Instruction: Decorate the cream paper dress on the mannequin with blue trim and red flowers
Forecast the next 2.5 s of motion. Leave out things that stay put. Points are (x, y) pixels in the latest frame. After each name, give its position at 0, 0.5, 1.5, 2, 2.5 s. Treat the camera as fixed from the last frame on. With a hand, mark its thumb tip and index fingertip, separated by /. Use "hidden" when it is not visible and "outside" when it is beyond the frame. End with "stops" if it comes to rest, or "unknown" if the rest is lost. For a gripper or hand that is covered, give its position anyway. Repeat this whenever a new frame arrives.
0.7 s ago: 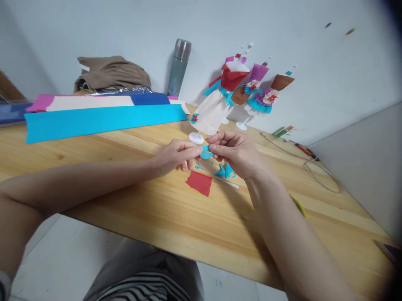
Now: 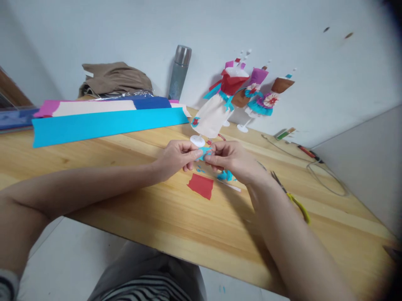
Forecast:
small blue paper piece: (205, 153) (202, 159) (201, 158) (198, 150) (227, 136)
scissors with red and yellow handles: (289, 196) (289, 196) (289, 196) (302, 200) hidden
left hand: (206, 153)/(198, 161) (206, 152)/(199, 161) (203, 161)/(197, 165) (206, 152)/(199, 156) (235, 140)/(235, 142)
right hand: (199, 159)/(210, 162) (200, 166)/(212, 166) (283, 166)/(288, 166) (283, 196)/(280, 186) unknown

